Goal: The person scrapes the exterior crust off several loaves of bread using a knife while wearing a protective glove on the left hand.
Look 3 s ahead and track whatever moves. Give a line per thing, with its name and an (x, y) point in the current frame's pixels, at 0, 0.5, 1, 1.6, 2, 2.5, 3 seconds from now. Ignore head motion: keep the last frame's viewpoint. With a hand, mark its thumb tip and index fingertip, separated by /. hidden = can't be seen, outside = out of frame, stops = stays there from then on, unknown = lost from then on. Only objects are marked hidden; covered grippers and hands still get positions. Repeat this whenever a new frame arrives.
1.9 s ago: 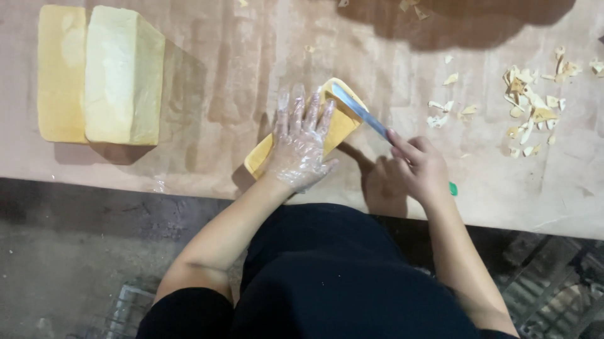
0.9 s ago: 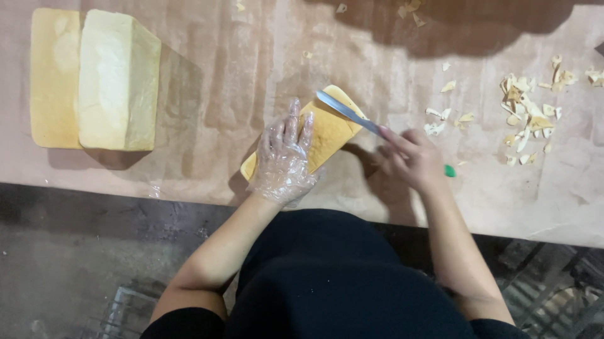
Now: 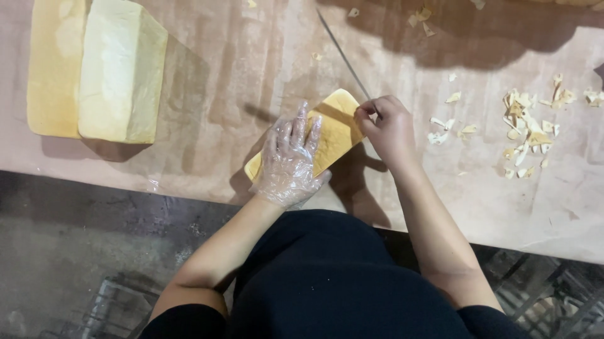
long knife with green handle: (361, 87) (391, 83) (433, 92) (437, 159) (474, 146) (489, 141) (412, 140)
golden rectangular bread loaf: (308, 138) (313, 143) (296, 139) (370, 145) (374, 144) (369, 139) (298, 134)
left hand: (328, 174)/(315, 119) (287, 180)/(244, 146) (322, 161)/(293, 75) (355, 176)/(355, 98) (356, 177)/(354, 95) (343, 178)/(348, 90) (274, 175)/(259, 118)
right hand: (361, 114)/(364, 111) (386, 95)/(385, 90) (424, 72)/(417, 69) (429, 167)/(414, 143) (472, 153)/(476, 136) (483, 157)/(488, 142) (416, 152)/(409, 138)

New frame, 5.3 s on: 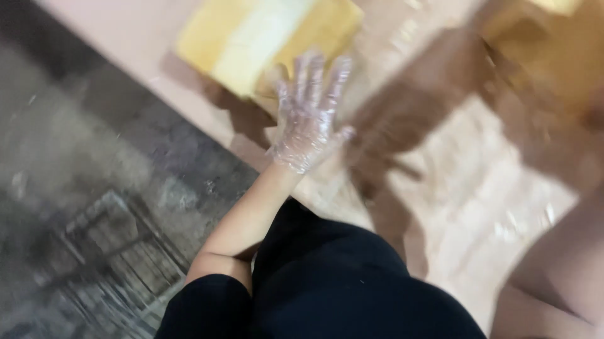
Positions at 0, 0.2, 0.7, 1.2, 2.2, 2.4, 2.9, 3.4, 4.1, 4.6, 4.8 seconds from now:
long knife with green handle: hidden hidden (478, 212) (468, 207) (460, 151) (450, 138) (426, 174) (420, 164) (520, 246) (511, 226) (540, 244)
golden rectangular bread loaf: (547, 57) (423, 144) (433, 176) (428, 172) (374, 162) (372, 163) (354, 130) (383, 192) (461, 199) (459, 202) (453, 197)
left hand: (346, 135)/(341, 70) (403, 173)/(460, 110) (411, 206)/(430, 140) (402, 209)/(417, 135) (374, 191)/(397, 133) (373, 193)/(402, 136) (309, 185)/(307, 113) (376, 245)/(422, 125) (436, 235)/(465, 156) (430, 234)/(458, 159) (428, 230)/(455, 155)
right hand: (525, 156)/(542, 122) (446, 188)/(455, 155) (455, 235)/(456, 209) (451, 224)/(449, 202) (413, 171)/(414, 151) (407, 163)/(410, 160) (428, 150)/(428, 135) (404, 162)/(395, 156) (495, 257)/(493, 232) (485, 242)/(490, 220) (511, 247)/(517, 228)

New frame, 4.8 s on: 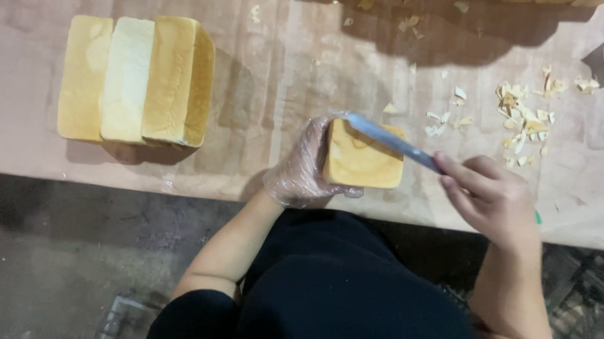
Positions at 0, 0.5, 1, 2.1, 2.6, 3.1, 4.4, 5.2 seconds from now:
long knife with green handle: (440, 167) (466, 159) (422, 170) (383, 112) (392, 145) (373, 154) (378, 137) (349, 165)
golden rectangular bread loaf: (364, 153) (362, 151) (360, 146) (251, 146) (172, 81) outside (25, 43) (25, 43)
pale golden rectangular bread loaf: hidden hidden hidden hidden hidden hidden (298, 131) (322, 135)
left hand: (359, 194)/(345, 115) (354, 190)/(343, 115) (347, 187)/(337, 115) (253, 185)/(225, 151) (208, 130)/(146, 72) (58, 95)/outside (305, 173)/(271, 99) (313, 183)/(293, 106)
right hand: (441, 173)/(435, 153) (465, 163)/(462, 146) (430, 183)/(424, 165) (377, 117)/(372, 107) (384, 141)/(387, 120) outside (391, 157)/(391, 134) (375, 178)/(369, 162)

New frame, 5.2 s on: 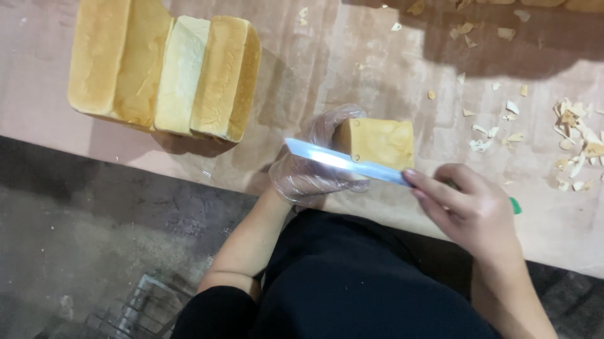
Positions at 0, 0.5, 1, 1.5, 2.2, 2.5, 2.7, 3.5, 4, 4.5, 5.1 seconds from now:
long knife with green handle: (401, 178) (410, 175) (413, 174) (472, 164) (484, 167) (393, 147) (383, 149) (528, 133) (465, 144) (510, 142) (401, 181)
pale golden rectangular bread loaf: (376, 146) (375, 155) (372, 156) (370, 155) (364, 152) (371, 168) (371, 167) (308, 146) (273, 139) (350, 153) (363, 160)
left hand: (362, 195)/(348, 116) (370, 194)/(359, 121) (368, 195)/(357, 122) (363, 192)/(346, 123) (360, 191)/(341, 121) (370, 201)/(363, 131) (368, 202)/(365, 132) (274, 192)/(246, 141) (286, 171)/(237, 115) (339, 193)/(329, 115) (348, 206)/(340, 129)
right hand: (427, 193)/(422, 176) (420, 185)/(415, 167) (435, 185)/(435, 169) (469, 175)/(471, 161) (472, 179)/(478, 166) (392, 167)/(395, 150) (392, 158)/(393, 151) (509, 143)/(531, 124) (399, 183)/(397, 172) (496, 177)/(503, 155) (435, 191)/(427, 175)

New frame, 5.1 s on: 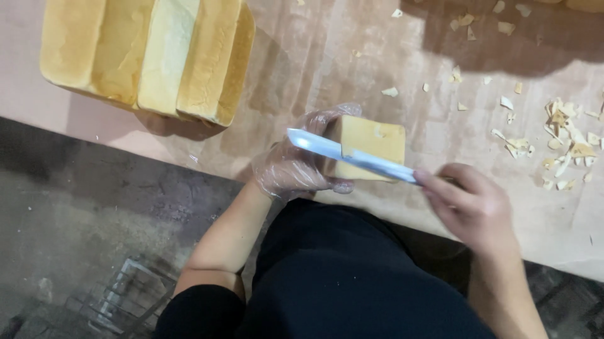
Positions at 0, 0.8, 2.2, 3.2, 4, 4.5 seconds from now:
long knife with green handle: (401, 173) (443, 171) (401, 104) (403, 195) (432, 169) (432, 166)
pale golden rectangular bread loaf: (366, 149) (347, 147) (319, 133) (307, 135) (312, 138) (311, 140)
left hand: (348, 195)/(345, 116) (334, 188)/(326, 109) (291, 181)/(258, 127) (313, 186)/(304, 179) (353, 177)/(339, 125) (362, 162)/(351, 104)
right hand: (435, 185)/(429, 168) (447, 189)/(445, 174) (394, 129)/(392, 114) (413, 206)/(403, 187) (439, 184)/(437, 166) (433, 171)/(428, 153)

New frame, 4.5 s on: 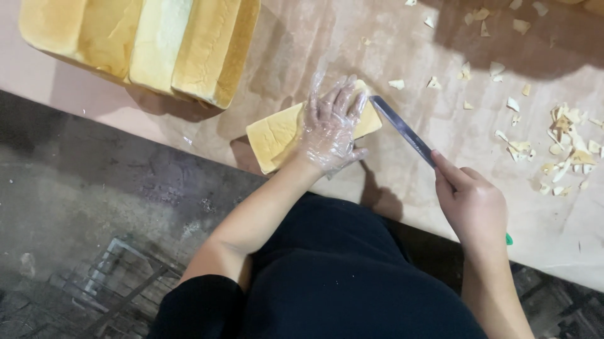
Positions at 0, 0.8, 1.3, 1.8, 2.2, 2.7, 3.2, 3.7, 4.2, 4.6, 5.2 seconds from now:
long knife with green handle: (436, 165) (354, 79) (399, 99) (347, 105) (347, 111) (362, 88) (387, 85) (479, 115) (366, 43) (442, 105) (442, 105)
pale golden rectangular bread loaf: (314, 126) (294, 69) (287, 92) (298, 93) (299, 93) (289, 101) (291, 101) (254, 61) (228, 2) outside outside
left hand: (364, 154)/(361, 93) (290, 98)/(281, 59) (302, 123)/(297, 96) (304, 115)/(274, 62) (301, 109)/(277, 60) (310, 80)/(293, 38) (327, 107)/(299, 46) (276, 100)/(247, 39) (218, 69)/outside (138, 56)/outside (163, 57)/outside
right hand: (438, 171)/(435, 152) (359, 82)/(356, 67) (416, 114)/(415, 115) (379, 123)/(368, 102) (375, 129)/(360, 106) (389, 108)/(378, 86) (402, 109)/(401, 88) (474, 128)/(475, 125) (363, 54)/(362, 43) (438, 88)/(442, 90) (434, 57)/(452, 35)

